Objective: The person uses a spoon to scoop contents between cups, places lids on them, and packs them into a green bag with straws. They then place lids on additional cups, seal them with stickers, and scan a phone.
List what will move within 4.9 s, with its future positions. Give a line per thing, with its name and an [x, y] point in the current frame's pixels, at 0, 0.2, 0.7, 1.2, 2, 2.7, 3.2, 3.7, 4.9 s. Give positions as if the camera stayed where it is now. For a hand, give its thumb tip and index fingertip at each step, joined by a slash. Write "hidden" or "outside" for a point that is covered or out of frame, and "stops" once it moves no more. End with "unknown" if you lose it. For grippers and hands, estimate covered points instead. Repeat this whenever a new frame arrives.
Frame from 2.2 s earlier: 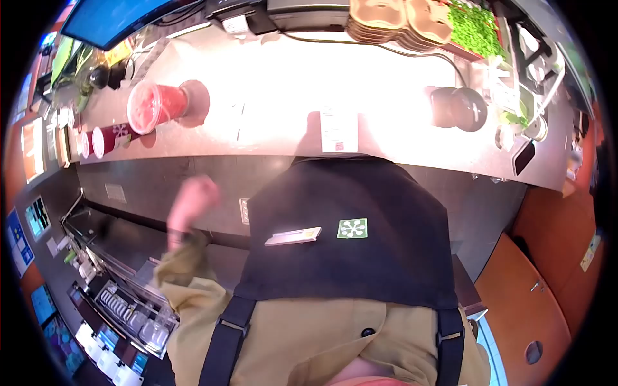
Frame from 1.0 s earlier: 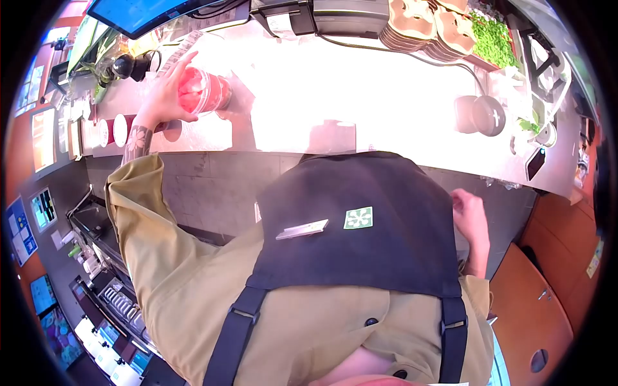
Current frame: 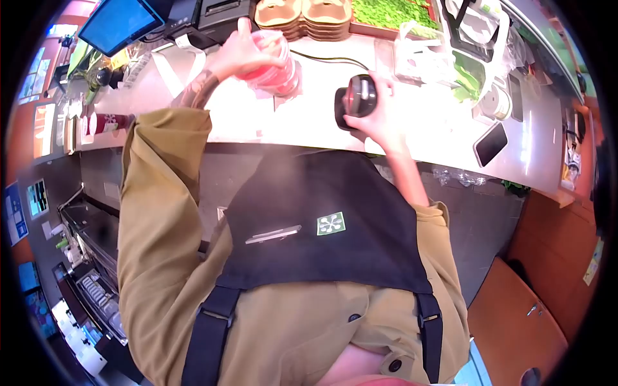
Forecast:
clear cup of pink fruit drink: [270, 66] [286, 59] [308, 47] [312, 62] [300, 68] [300, 70] [300, 70] [298, 75] [306, 76]
black barcode scanner: [357, 99] [340, 103] [366, 69] [372, 64] stops
clear plastic lid: hidden hidden hidden hidden hidden [304, 57] [296, 51] [292, 69] [302, 71]
left hand: [281, 62]/[249, 30] [295, 46]/[301, 30] [325, 41]/[323, 9] [331, 76]/[294, 38] [306, 66]/[258, 43] [235, 88]/[252, 87] [229, 87]/[247, 87] [233, 89]/[253, 90] [269, 78]/[277, 70]
right hand: [348, 117]/[370, 74] [327, 109]/[362, 74] [358, 88]/[389, 54] unknown

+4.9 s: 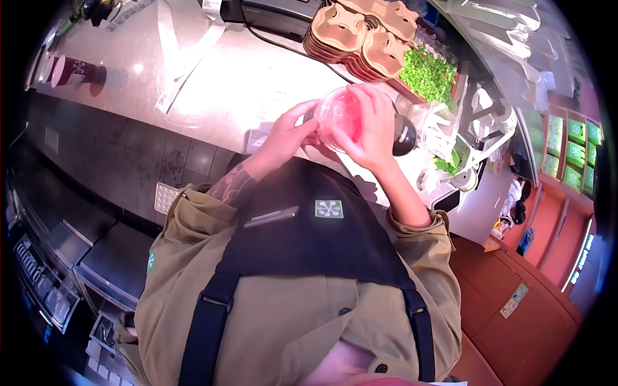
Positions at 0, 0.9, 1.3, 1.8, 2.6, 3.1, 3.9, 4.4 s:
clear cup of pink fruit drink: [341, 120] [344, 120] [360, 112] [362, 102] [352, 91] stops
clear cup of pink fruit drink: hidden [107, 66] [107, 66] [107, 66] [107, 66] [112, 63] [303, 124] [331, 163]
black barcode scanner: [404, 136] [404, 136] [404, 136] [404, 136] [392, 136] [373, 145] [365, 158] [388, 147]
clear plastic lid: [344, 117] [347, 115] [365, 107] [369, 99] [359, 89] stops
left hand: [319, 118]/[321, 105] [322, 108]/[327, 95] [368, 112]/[364, 76] [382, 115]/[382, 72] [91, 75]/[87, 28] [103, 80]/[106, 34] [298, 157]/[304, 77] [322, 194]/[333, 138]
right hand: [331, 129]/[353, 89] [334, 127]/[354, 79] [367, 92]/[370, 66] [421, 80]/[411, 65] [386, 157]/[416, 120] [363, 159]/[395, 126] [359, 171]/[393, 152] [524, 143]/[531, 145]

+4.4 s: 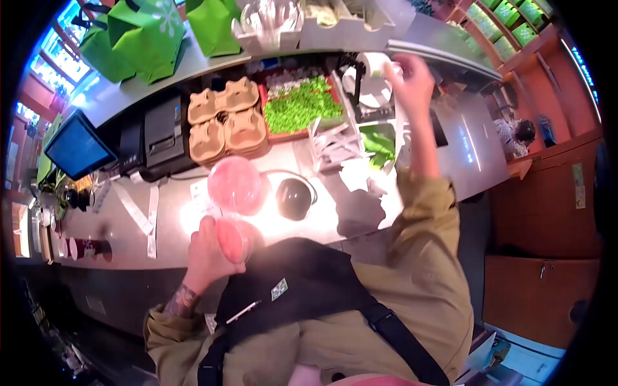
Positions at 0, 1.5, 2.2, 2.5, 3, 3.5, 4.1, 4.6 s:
clear cup of pink fruit drink: [237, 240] [222, 227] [204, 242] [202, 242] [202, 238] [211, 236] stops
clear plastic lid: hidden [205, 231] [193, 245] [195, 242] [195, 238] [205, 236] [213, 241] [209, 237]
left hand: [240, 265]/[216, 226] [182, 239]/[200, 235] [189, 247]/[194, 241] [190, 248]/[192, 241] [193, 245]/[190, 232] [195, 246]/[192, 230] [245, 260]/[207, 228] [224, 230]/[205, 210]
right hand: [385, 67]/[397, 58] [221, 250]/[197, 198] [200, 259]/[179, 224] [197, 256]/[183, 222] [199, 256]/[186, 218] [215, 238]/[215, 211] [207, 266]/[185, 228] [209, 268]/[188, 227]

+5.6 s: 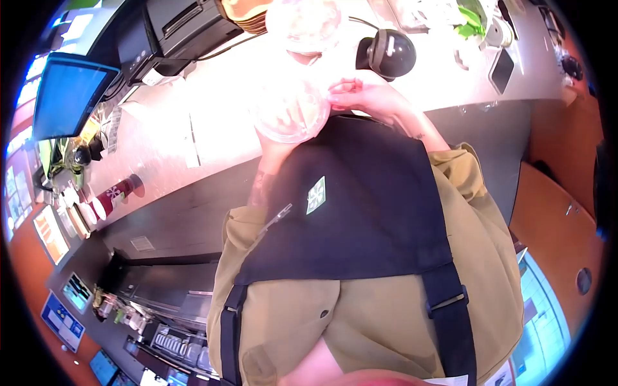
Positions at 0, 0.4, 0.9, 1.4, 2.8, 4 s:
clear cup of pink fruit drink: [292, 104] [297, 105] [306, 99] [305, 97] [290, 115] [293, 115]
clear plastic lid: [290, 107] [295, 102] [304, 96] [305, 92] [230, 127] [274, 196]
left hand: [310, 120]/[288, 91] [312, 118]/[269, 62] [325, 106]/[294, 59] [325, 107]/[300, 61] [185, 138]/[200, 117] [235, 207]/[293, 164]
right hand: [333, 97]/[327, 91] [329, 100]/[319, 92] [329, 100]/[324, 95] [326, 101]/[320, 97] [332, 100]/[324, 100] [328, 165]/[328, 157]

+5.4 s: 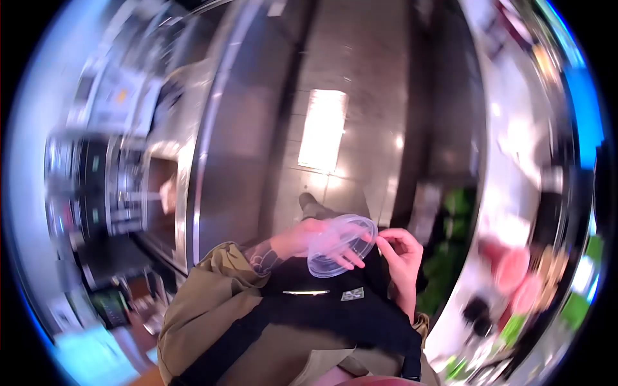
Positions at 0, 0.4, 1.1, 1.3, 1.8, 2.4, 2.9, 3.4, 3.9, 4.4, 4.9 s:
clear plastic lid: [342, 246] [187, 190] [180, 114] [180, 107] stops
long black spoon: hidden hidden hidden hidden hidden hidden [145, 24] [168, 30] [249, 62] [480, 299] [530, 317]
left hand: [326, 227]/[369, 233] [152, 195]/[173, 177] [151, 123]/[159, 112] [163, 124]/[170, 118] [143, 166]/[146, 162] [146, 152]/[150, 149] [166, 117]/[167, 116] [153, 100]/[158, 98] [253, 71]/[270, 78] [442, 297]/[453, 293] [487, 292]/[520, 252]
right hand: [378, 240]/[381, 235] [193, 174]/[192, 167] [166, 103]/[169, 97] [167, 99]/[172, 90] [62, 102]/[62, 100] [157, 46]/[159, 46] [155, 20]/[150, 18] [177, 14]/[171, 14] [256, 88]/[260, 83] [466, 330]/[471, 326] [533, 339]/[532, 332]

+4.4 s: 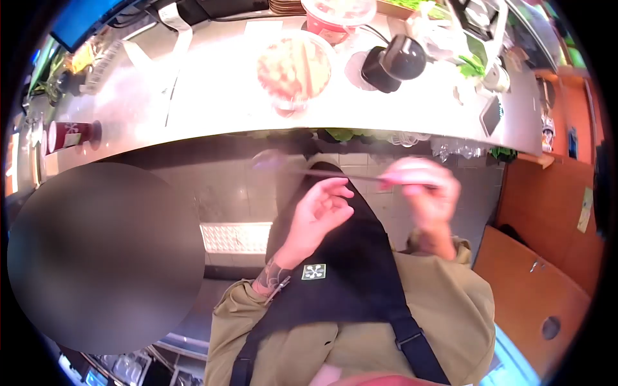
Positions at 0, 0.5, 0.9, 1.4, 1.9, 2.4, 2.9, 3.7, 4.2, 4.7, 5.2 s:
clear cup of pink fruit drink: [293, 71] [294, 85] [291, 76] [288, 71] [290, 69] [289, 69] [291, 63] stops
long black spoon: [338, 175] outside outside [351, 13] [351, 27] [366, 54] [338, 99] [253, 359] outside [419, 11] [343, 76]
left hand: [348, 212]/[345, 182] [339, 107]/[254, 73] [310, 91]/[246, 67] [307, 92]/[245, 57] [306, 91]/[244, 58] [305, 89]/[246, 60] [281, 206]/[230, 189] [302, 358]/[293, 360] [290, 348]/[274, 346] [338, 201]/[320, 179] [301, 115]/[256, 107]
right hand: [399, 188]/[390, 179] outside outside outside outside [409, 17]/[400, 19] [424, 78]/[399, 72] outside/[297, 385] outside/[236, 384] [516, 52]/[502, 34] [407, 94]/[396, 69]

